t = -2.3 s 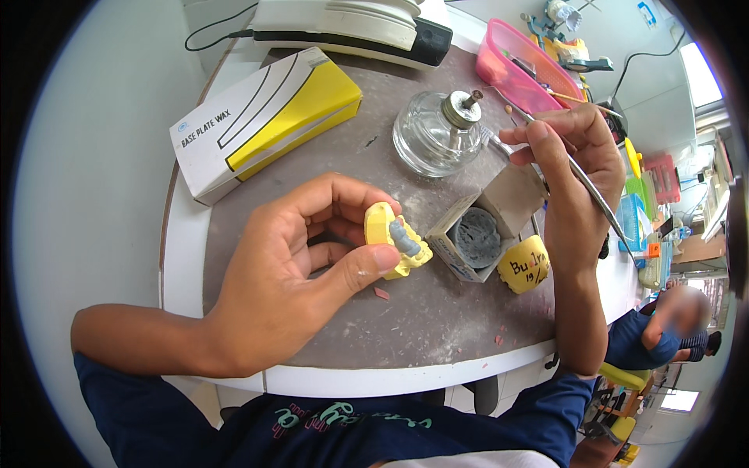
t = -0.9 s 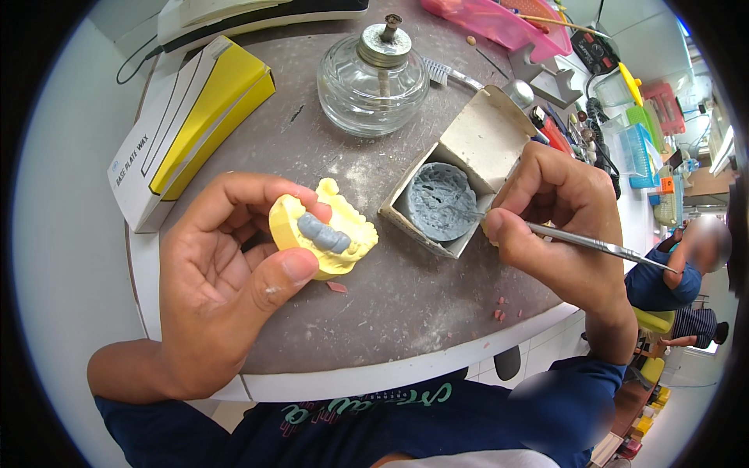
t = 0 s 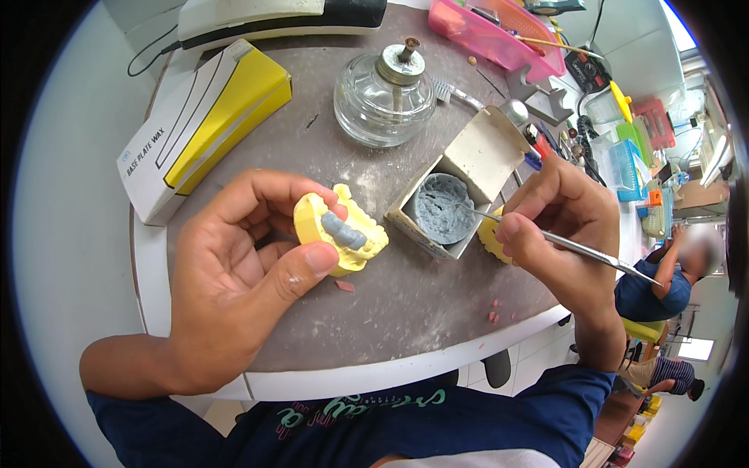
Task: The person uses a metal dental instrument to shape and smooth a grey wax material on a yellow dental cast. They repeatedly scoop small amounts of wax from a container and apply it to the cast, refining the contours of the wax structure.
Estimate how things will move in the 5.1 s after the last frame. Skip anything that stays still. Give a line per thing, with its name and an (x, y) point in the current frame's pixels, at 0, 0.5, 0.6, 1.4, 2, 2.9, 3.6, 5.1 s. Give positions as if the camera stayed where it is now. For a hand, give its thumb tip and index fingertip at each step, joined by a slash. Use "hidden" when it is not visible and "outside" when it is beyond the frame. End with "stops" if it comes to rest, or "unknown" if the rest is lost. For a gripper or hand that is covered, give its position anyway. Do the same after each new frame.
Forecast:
yellow dental cast with grey wax teeth: (341, 232) (347, 231) (350, 230) (361, 226) (356, 231) (360, 233) stops
metal dental wax instrument: (566, 243) (573, 117) (572, 114) (487, 265) (482, 272) (483, 271) (485, 270) (494, 263)
left hand: (333, 248)/(326, 196) (338, 243)/(337, 195) (340, 241)/(341, 195) (353, 248)/(350, 199) (351, 252)/(346, 203) (359, 256)/(351, 203) (362, 256)/(358, 204) (362, 250)/(356, 203)
right hand: (504, 220)/(525, 220) (514, 66)/(522, 76) (513, 66)/(518, 75) (434, 260)/(462, 236) (426, 260)/(449, 241) (430, 261)/(452, 242) (432, 261)/(450, 238) (442, 255)/(465, 232)

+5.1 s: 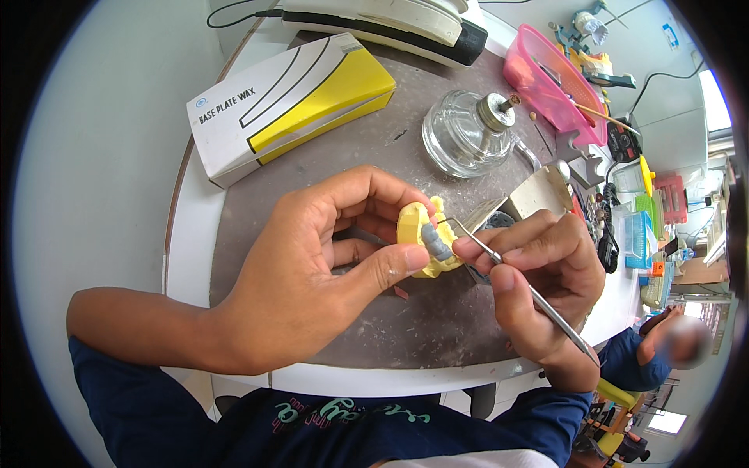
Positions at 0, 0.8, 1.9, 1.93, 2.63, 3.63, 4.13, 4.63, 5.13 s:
metal dental wax instrument: (527, 288) (523, 290) (599, 175) (598, 175) (601, 180) (532, 293) stops
left hand: (428, 255)/(423, 214) (427, 252)/(424, 209) (429, 261)/(411, 206) (430, 262)/(412, 206) (410, 233)/(414, 185) (431, 263)/(413, 205) stops
right hand: (486, 274)/(510, 259) (482, 272)/(504, 259) (571, 133)/(570, 141) (571, 134)/(570, 141) (572, 138)/(570, 142) (492, 280)/(518, 263) (487, 282)/(510, 264) stops

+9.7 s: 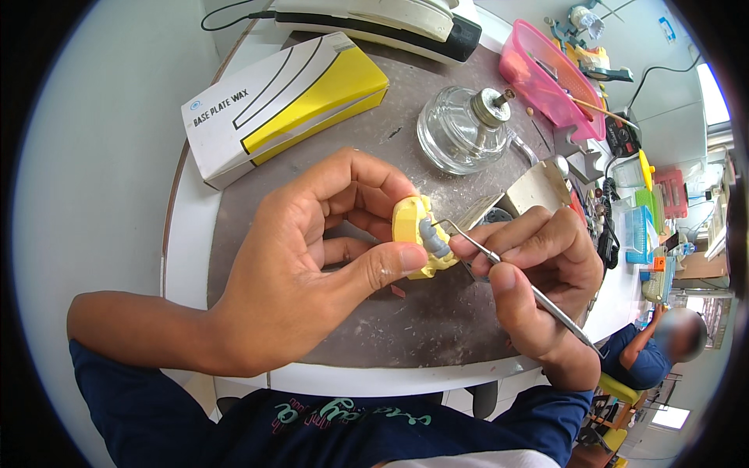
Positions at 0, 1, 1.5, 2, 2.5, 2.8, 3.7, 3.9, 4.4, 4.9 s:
metal dental wax instrument: (525, 284) (597, 171) (592, 172) (568, 253) (527, 272) stops
left hand: (423, 258)/(406, 199) (416, 237)/(395, 189) (420, 242)/(410, 188) (426, 243)/(405, 187) (426, 247)/(404, 190) (426, 247)/(405, 191) (430, 246)/(409, 187) stops
right hand: (488, 272)/(510, 258) (572, 131)/(570, 133) (565, 132)/(565, 133) (559, 234)/(566, 228) (500, 261)/(519, 248) (500, 257)/(518, 245) (499, 254)/(519, 242) (500, 253)/(520, 241) (499, 259)/(519, 246) (490, 262)/(515, 248)

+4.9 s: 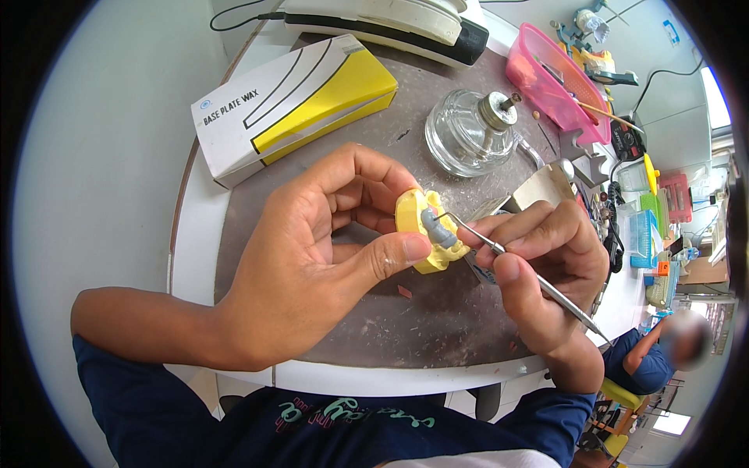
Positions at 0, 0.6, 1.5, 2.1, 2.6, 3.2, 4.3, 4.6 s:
metal dental wax instrument: (530, 273) (531, 267) (612, 202) (595, 168) (605, 181) (533, 265) stops
left hand: (436, 248)/(412, 192) (436, 244)/(413, 189) (427, 235)/(414, 189) (418, 219)/(411, 181) (424, 228)/(414, 183) (424, 236)/(410, 184) (421, 235)/(409, 185) unknown
right hand: (492, 265)/(517, 252) (507, 254)/(522, 244) (593, 162)/(592, 167) (569, 127)/(569, 131) (578, 142)/(581, 146) (502, 251)/(521, 242) stops

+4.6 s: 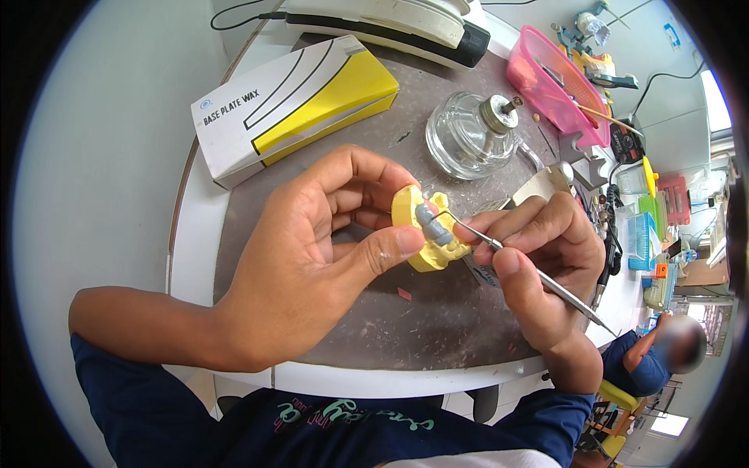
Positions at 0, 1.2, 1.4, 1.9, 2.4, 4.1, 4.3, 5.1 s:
metal dental wax instrument: (530, 267) (540, 259) (599, 204) (600, 176) (559, 251) (533, 256) stops
right hand: (501, 254)/(519, 246) (522, 242)/(533, 235) (588, 178)/(584, 179) (577, 135)/(573, 139) (540, 223)/(549, 223) (507, 241)/(521, 234) (509, 242)/(521, 233) (515, 242)/(524, 233)

